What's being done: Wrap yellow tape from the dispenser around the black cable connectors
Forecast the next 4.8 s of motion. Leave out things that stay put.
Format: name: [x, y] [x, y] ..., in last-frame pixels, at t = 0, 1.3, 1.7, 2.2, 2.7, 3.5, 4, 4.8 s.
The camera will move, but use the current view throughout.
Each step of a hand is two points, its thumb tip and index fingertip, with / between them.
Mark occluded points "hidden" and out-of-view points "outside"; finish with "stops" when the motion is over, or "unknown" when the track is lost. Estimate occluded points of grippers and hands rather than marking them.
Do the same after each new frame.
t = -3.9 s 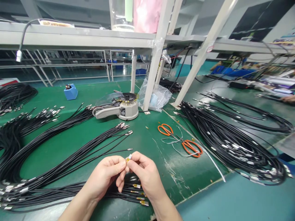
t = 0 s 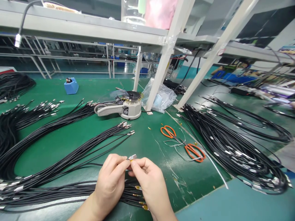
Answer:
black cable with metal connector: [132, 158] [131, 155] [130, 154] [130, 156] [129, 156] [130, 158] [126, 166] [123, 162]
piece of yellow tape: [130, 161] [131, 159] [130, 157] [129, 159] [128, 158] [128, 159] [125, 166] [122, 163]
left hand: [124, 164]/[133, 163] [124, 159]/[129, 157] [123, 160]/[128, 156] [124, 161]/[128, 163] [127, 157]/[126, 165] [127, 157]/[124, 169] [127, 164]/[122, 176] [124, 161]/[116, 171]
right hand: [130, 160]/[129, 165] [131, 162]/[129, 159] [131, 162]/[132, 159] [131, 163]/[131, 167] [130, 160]/[129, 165] [128, 160]/[128, 164] [126, 166]/[128, 170] [125, 160]/[124, 164]

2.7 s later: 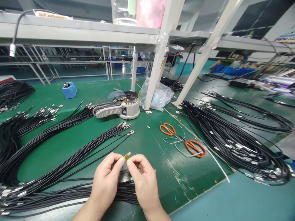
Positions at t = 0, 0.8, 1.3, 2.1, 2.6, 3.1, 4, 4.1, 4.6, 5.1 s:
black cable with metal connector: [128, 155] [128, 157] [125, 165] [122, 161] [140, 176] [142, 172] [147, 166] [147, 166] hidden hidden
black cable with metal connector: hidden hidden hidden hidden hidden [131, 133] [131, 141] [133, 144] [149, 160] [149, 160]
piece of yellow tape: [126, 158] [127, 158] [124, 166] [121, 163] [140, 177] [143, 172] [148, 165] [148, 165] hidden hidden
piece of yellow tape: hidden hidden hidden hidden hidden hidden [132, 110] [141, 130] [149, 164] [148, 162]
left hand: [126, 157]/[125, 164] [126, 156]/[124, 168] [126, 164]/[122, 176] [123, 161]/[116, 171] [138, 177]/[137, 186] [129, 139]/[130, 140] [129, 148]/[132, 144] [131, 151]/[134, 144] [139, 166]/[150, 156] [138, 167]/[151, 165]
right hand: [128, 160]/[128, 165] [127, 160]/[127, 164] [124, 165]/[127, 170] [124, 160]/[124, 164] [140, 173]/[142, 179] unknown

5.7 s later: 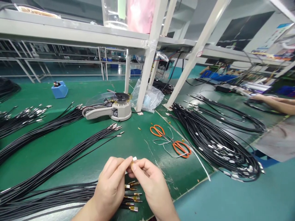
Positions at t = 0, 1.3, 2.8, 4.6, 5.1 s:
black cable with metal connector: [134, 159] [128, 159] [129, 165] [136, 169] [136, 169]
black cable with metal connector: hidden hidden hidden [121, 133] [122, 141]
piece of yellow tape: [132, 163] [127, 161] [127, 167] [138, 168] [138, 168]
left hand: [123, 168]/[134, 159] [126, 160]/[126, 169] [128, 167]/[124, 179] [120, 136]/[122, 136] [120, 144]/[123, 141]

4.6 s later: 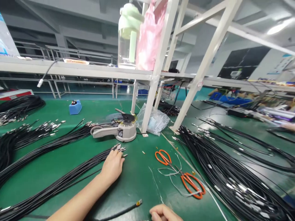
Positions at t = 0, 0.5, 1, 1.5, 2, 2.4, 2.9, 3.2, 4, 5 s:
black cable with metal connector: [124, 155] [124, 165] [128, 176] [132, 191] [130, 191] [129, 191] [129, 188] [128, 187] [131, 193] [131, 195]
piece of yellow tape: hidden hidden [132, 125] [135, 205] [130, 199] [129, 199] [128, 198] [128, 192] [130, 196] [130, 197]
left hand: [123, 159]/[125, 159] [122, 169]/[125, 165] unknown

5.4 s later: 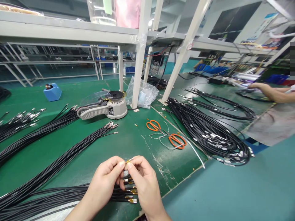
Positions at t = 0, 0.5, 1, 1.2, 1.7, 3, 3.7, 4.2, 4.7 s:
black cable with metal connector: [128, 161] [127, 156] [126, 156] [126, 157] [125, 157] [139, 174] [133, 163] stops
black cable with metal connector: hidden hidden hidden hidden hidden [114, 132] [113, 130] [115, 137] [117, 146]
piece of yellow tape: [127, 162] [126, 159] [125, 159] [125, 160] [124, 158] [140, 173] [134, 162] stops
left hand: [128, 160]/[125, 173] [129, 159]/[124, 171] [128, 158]/[123, 172] [128, 159]/[124, 172] [125, 159]/[126, 170] [138, 171]/[134, 177] [106, 135]/[109, 134] unknown
right hand: [128, 162]/[129, 168] [127, 159]/[128, 166] [125, 157]/[128, 163] [125, 159]/[128, 164] [127, 152]/[130, 160] [139, 172]/[144, 179] [134, 139]/[133, 138] [127, 111]/[128, 116] [124, 95]/[123, 96]

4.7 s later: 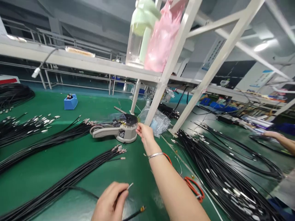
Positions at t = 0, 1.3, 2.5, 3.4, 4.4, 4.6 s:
black cable with metal connector: [130, 186] [135, 200] [135, 201] [137, 198] stops
piece of yellow tape: [138, 124] [134, 207] [132, 206] [134, 199] [131, 199] [131, 198]
left hand: [128, 193]/[132, 192] [123, 207]/[134, 205] [123, 202]/[133, 197] [127, 199]/[132, 195] [129, 197]/[128, 208] [129, 196]/[128, 207]
right hand: [139, 121]/[138, 122] outside/[134, 207] outside/[132, 204] [139, 201]/[134, 210] [133, 201]/[130, 208] [132, 202]/[129, 208]

